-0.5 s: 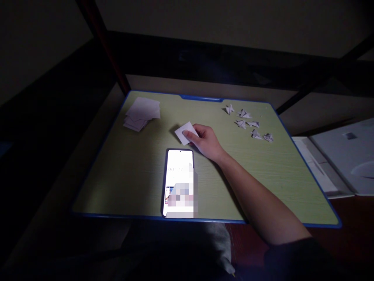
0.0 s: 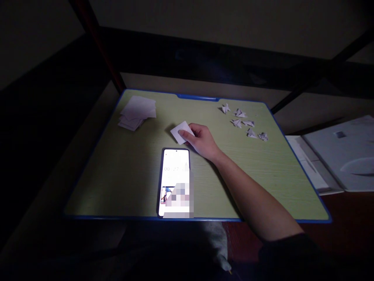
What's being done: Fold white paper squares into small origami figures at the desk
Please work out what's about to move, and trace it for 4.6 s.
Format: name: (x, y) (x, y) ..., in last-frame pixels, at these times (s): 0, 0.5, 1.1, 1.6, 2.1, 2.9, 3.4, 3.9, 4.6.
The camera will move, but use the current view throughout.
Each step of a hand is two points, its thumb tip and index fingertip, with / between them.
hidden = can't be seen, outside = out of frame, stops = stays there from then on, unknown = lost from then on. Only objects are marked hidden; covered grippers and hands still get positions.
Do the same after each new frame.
folded white paper square: (182, 133) (180, 132) (179, 130) (181, 126) (182, 124) (182, 126) (180, 126) (182, 129) (182, 129)
right hand: (177, 131)/(181, 137) (176, 130)/(180, 138) (181, 127)/(184, 136) (182, 124)/(186, 134) (185, 125)/(189, 132) (177, 134)/(184, 139) (178, 132)/(183, 141) (179, 130)/(184, 137) (184, 127)/(186, 137)

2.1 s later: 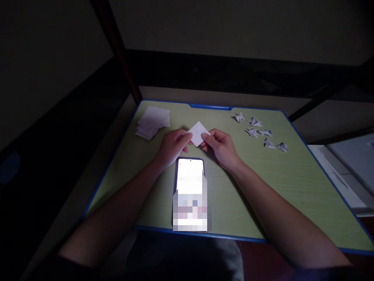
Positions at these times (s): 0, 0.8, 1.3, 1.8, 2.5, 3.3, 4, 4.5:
folded white paper square: (198, 133) (198, 136) (196, 135) (198, 138) (198, 138) (196, 142) stops
right hand: (201, 134)/(204, 141) (193, 143)/(199, 148) (194, 142)/(199, 150) (196, 139)/(200, 146) (200, 137)/(202, 147) stops

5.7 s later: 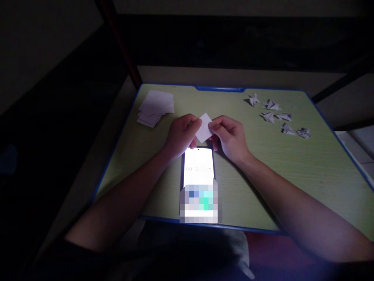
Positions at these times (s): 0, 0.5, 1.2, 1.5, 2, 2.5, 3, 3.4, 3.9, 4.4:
left hand: (202, 121)/(199, 131) (204, 122)/(200, 131) (204, 125)/(200, 130) (203, 125)/(200, 130) (205, 127)/(206, 122) (204, 125)/(208, 123) (200, 122)/(201, 120) (199, 119)/(199, 118) stops
right hand: (209, 123)/(210, 131) (209, 123)/(211, 129) (207, 125)/(211, 130) (209, 123)/(212, 129) (209, 122)/(214, 128) (210, 121)/(215, 129) (208, 121)/(213, 118) (209, 119)/(206, 117) (207, 123)/(206, 115) (207, 122)/(209, 117)

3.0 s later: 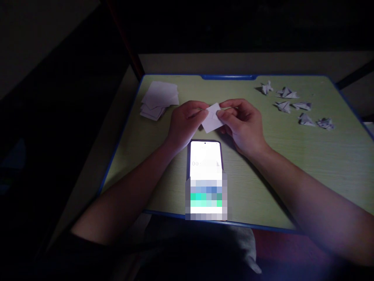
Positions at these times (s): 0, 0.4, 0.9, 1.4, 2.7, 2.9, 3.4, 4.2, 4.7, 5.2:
left hand: (207, 114)/(208, 111) (206, 110)/(205, 109) (205, 109)/(205, 109) (205, 110)/(202, 110) (205, 106)/(205, 108) (203, 107)/(207, 108) (204, 111)/(204, 111) (207, 113)/(208, 112) (205, 113)/(209, 113) (207, 113)/(207, 120)
right hand: (215, 112)/(221, 109) (217, 109)/(213, 108) (214, 114)/(213, 105) (215, 113)/(216, 107) (218, 110)/(222, 109) (217, 111)/(219, 108) (217, 112)/(216, 108) (216, 113)/(213, 107) (216, 114)/(212, 108) (213, 115)/(211, 111)

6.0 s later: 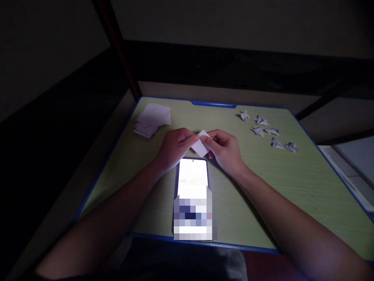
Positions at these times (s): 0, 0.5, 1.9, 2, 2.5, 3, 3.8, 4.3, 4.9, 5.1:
right hand: (199, 138)/(202, 141) (204, 137)/(200, 140) (197, 148)/(209, 140) (196, 147)/(208, 142) (198, 145)/(205, 141) (204, 142)/(206, 143) (201, 146)/(204, 148) stops

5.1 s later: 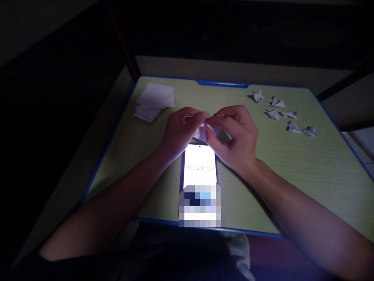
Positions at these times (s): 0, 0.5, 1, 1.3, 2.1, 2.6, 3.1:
left hand: (204, 115)/(200, 123) (206, 116)/(206, 122) (207, 117)/(205, 125) (205, 115)/(199, 128) (205, 121)/(209, 123) (205, 121)/(207, 125) (206, 121)/(210, 127)
right hand: (206, 130)/(204, 126) (208, 122)/(212, 123) (206, 126)/(205, 128) (206, 126)/(206, 129) (210, 120)/(211, 128) (208, 126)/(208, 130) (211, 122)/(213, 130)

